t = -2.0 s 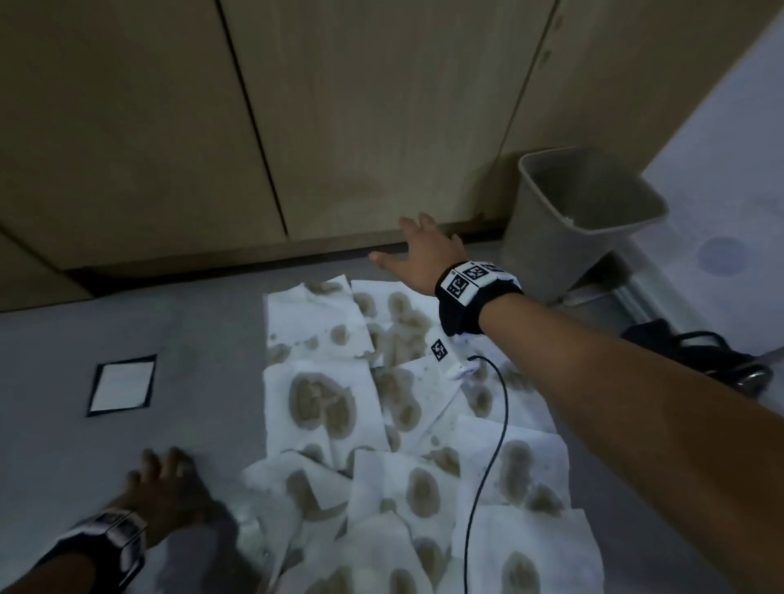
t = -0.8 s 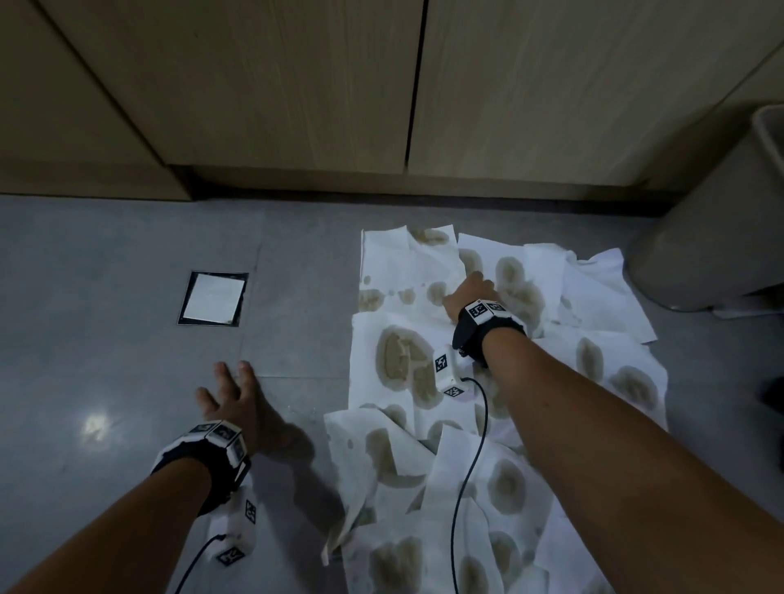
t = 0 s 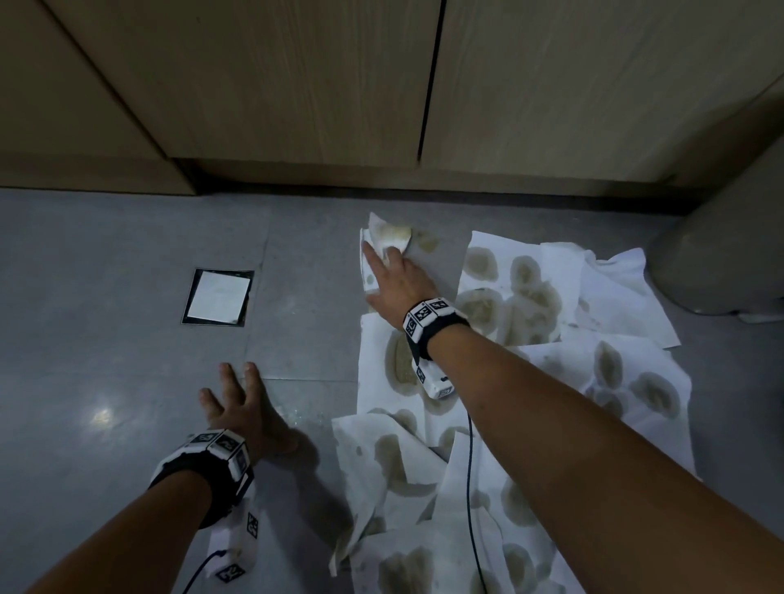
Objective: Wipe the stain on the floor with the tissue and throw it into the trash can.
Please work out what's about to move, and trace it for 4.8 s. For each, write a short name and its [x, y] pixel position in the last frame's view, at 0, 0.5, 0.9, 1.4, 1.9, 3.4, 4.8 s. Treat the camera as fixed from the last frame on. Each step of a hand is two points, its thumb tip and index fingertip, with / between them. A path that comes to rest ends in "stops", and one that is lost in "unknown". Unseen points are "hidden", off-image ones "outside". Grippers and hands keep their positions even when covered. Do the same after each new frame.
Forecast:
white tissue with small brown stains: [383, 249] [419, 230] [432, 224] [427, 220] [439, 225] [422, 260] [376, 279]
right hand: [368, 295]/[371, 249] [412, 265]/[411, 246] [393, 255]/[423, 234] [385, 250]/[417, 229] [398, 254]/[426, 234] [371, 307]/[405, 278] [336, 335]/[369, 292]

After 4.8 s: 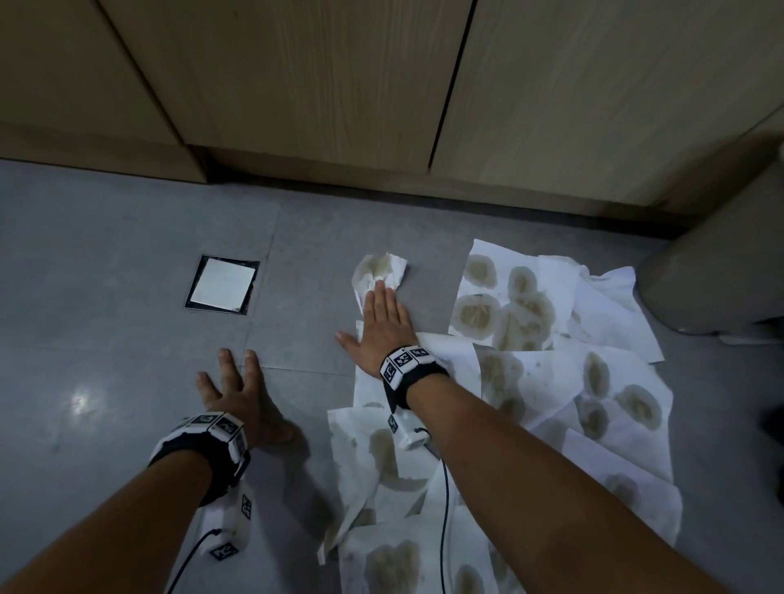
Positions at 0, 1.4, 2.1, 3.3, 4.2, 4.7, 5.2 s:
white tissue with small brown stains: [379, 278] [306, 380] [310, 377] [288, 538] [296, 552] [283, 470] [271, 512]
left hand: [302, 427]/[246, 355] [211, 440]/[206, 388] [193, 509]/[162, 414] [180, 518]/[164, 416] stops
right hand: [338, 329]/[371, 290] [268, 451]/[305, 391] [280, 446]/[305, 392] [303, 567]/[280, 535] outside/[273, 560] [241, 546]/[270, 466] outside/[252, 509]

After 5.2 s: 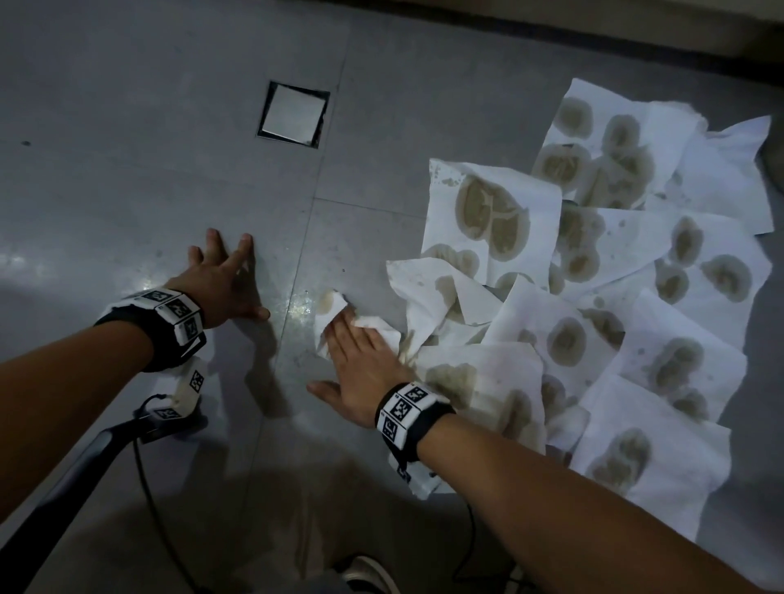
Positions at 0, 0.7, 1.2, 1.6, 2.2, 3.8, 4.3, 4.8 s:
white tissue with small brown stains: [347, 322] [373, 319] [379, 305] [379, 304] [353, 318] outside outside outside
left hand: [268, 317]/[246, 235] [269, 316]/[245, 233] [269, 319]/[249, 237] [268, 320]/[248, 238] [284, 293]/[250, 246] unknown
right hand: [309, 376]/[329, 320] [332, 368]/[364, 315] [347, 359]/[375, 310] [350, 350]/[375, 302] [323, 366]/[338, 316] outside outside outside

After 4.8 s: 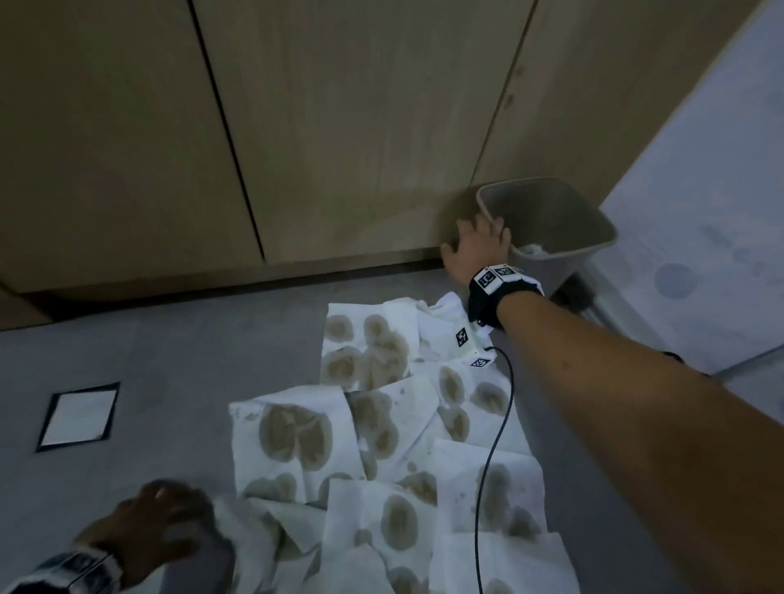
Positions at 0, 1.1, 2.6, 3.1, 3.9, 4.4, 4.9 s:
white tissue with clustered brown stains: [368, 345] [370, 343] [340, 337] [344, 347] [351, 351] [325, 358] [374, 335]
left hand: [206, 546]/[195, 493] [202, 507]/[148, 475] [210, 493]/[150, 472] [206, 479]/[158, 453] [205, 498]/[158, 469] [215, 483]/[159, 450] [211, 495]/[157, 467]
right hand: [445, 249]/[461, 224] [397, 330]/[410, 315] [360, 346]/[346, 336] [343, 385]/[344, 350] [344, 393]/[348, 355] [324, 405]/[325, 363] [350, 372]/[373, 343]

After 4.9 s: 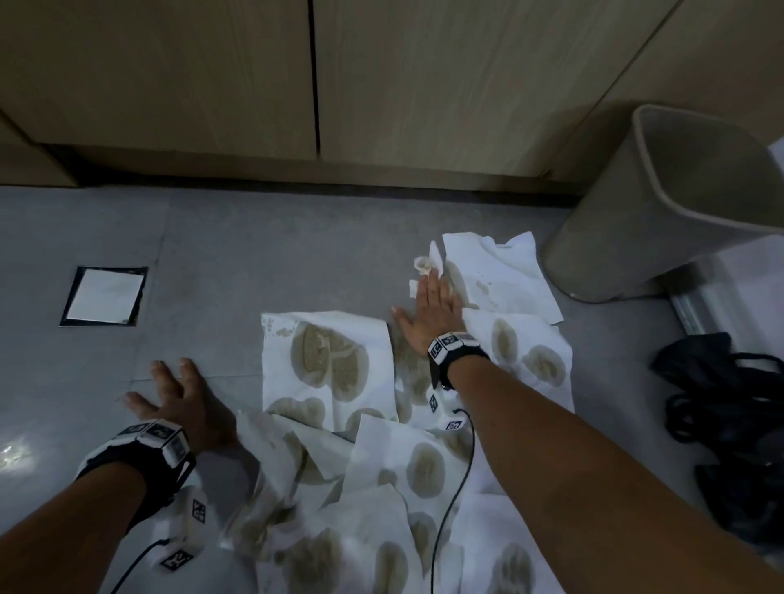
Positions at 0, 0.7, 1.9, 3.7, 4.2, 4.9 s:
white tissue with clustered brown stains: [428, 268] [433, 269] [391, 298] hidden hidden hidden
left hand: [236, 402]/[182, 364] [235, 412]/[181, 366] [245, 428]/[180, 362] unknown
right hand: [395, 306]/[424, 277] [400, 305]/[431, 275] [369, 337]/[392, 298] unknown

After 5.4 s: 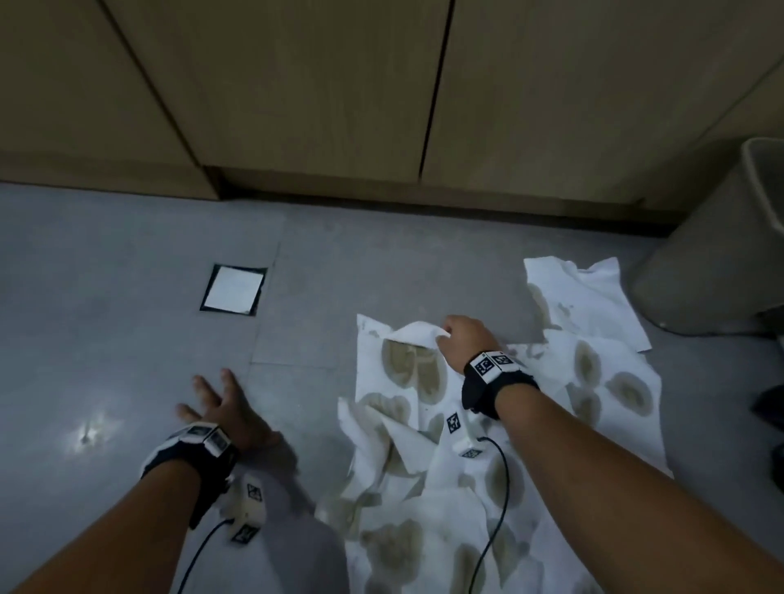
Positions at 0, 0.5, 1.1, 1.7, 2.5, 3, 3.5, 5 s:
white tissue with a large double brown stain: [405, 367] [378, 354] [409, 342] [414, 351] [386, 337] [410, 326] [419, 329] [427, 357]
right hand: [441, 338]/[449, 342] [371, 395]/[371, 351] [440, 355]/[422, 332] [395, 385]/[420, 345] [349, 377]/[379, 336] [380, 358]/[408, 323] [377, 360]/[415, 326] [391, 390]/[427, 355]

